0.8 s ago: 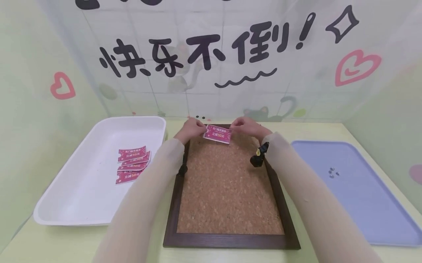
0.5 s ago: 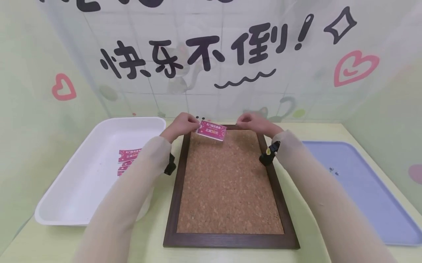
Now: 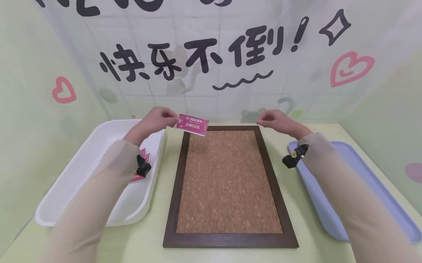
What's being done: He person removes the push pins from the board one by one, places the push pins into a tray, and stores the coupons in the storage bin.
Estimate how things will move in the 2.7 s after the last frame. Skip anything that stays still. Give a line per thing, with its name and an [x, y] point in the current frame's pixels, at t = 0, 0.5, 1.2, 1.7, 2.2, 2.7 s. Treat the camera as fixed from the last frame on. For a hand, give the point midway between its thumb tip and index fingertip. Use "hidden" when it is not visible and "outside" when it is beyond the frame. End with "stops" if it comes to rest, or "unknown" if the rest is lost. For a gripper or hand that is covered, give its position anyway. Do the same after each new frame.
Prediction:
pink coupon: [193, 124] [161, 127] [133, 137] [127, 143] [127, 148] [131, 149]
small push pin: [258, 123] [286, 127] [314, 139] [324, 150] [328, 158] [327, 163]
left hand: [178, 119] [145, 122] [116, 134] [111, 142] [111, 147] [116, 149]
right hand: [261, 123] [289, 128] [317, 138] [326, 150] [332, 159] [332, 163]

